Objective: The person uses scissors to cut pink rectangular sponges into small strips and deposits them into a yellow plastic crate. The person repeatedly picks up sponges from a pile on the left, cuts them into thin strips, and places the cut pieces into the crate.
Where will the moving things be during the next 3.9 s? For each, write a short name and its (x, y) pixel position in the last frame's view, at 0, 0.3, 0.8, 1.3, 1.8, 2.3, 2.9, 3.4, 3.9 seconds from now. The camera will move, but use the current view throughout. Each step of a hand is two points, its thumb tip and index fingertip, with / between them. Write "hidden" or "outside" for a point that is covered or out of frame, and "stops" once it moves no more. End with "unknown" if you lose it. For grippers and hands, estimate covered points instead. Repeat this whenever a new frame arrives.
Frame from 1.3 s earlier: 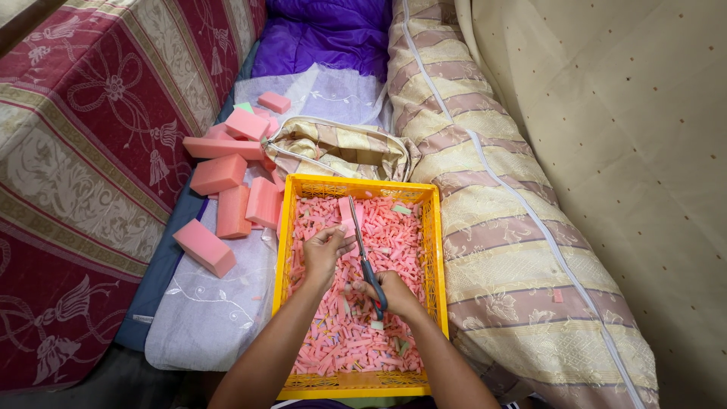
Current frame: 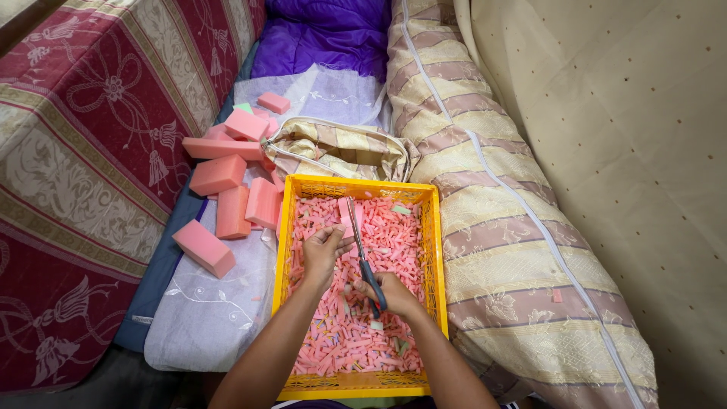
scissors with dark blue handles: (365, 261) (364, 260) (364, 260) (361, 262) (376, 252) (379, 249) (373, 251) (360, 260) (359, 261)
pink sponge strip: (349, 218) (346, 218) (346, 218) (346, 219) (346, 222) (344, 220) (344, 227) (334, 225) (338, 226)
left hand: (341, 228)/(344, 228) (346, 233)/(349, 232) (344, 231)/(347, 230) (347, 231)/(349, 231) (338, 230)/(336, 227) (357, 258)/(356, 235) (349, 236)/(351, 229) (321, 222)/(316, 215) (338, 228)/(341, 226)
right hand: (357, 285)/(360, 295) (356, 282)/(362, 294) (353, 287)/(360, 297) (353, 284)/(353, 288) (366, 267)/(370, 282) (369, 263)/(371, 277) (363, 269)/(365, 281) (354, 284)/(357, 291) (353, 285)/(353, 287)

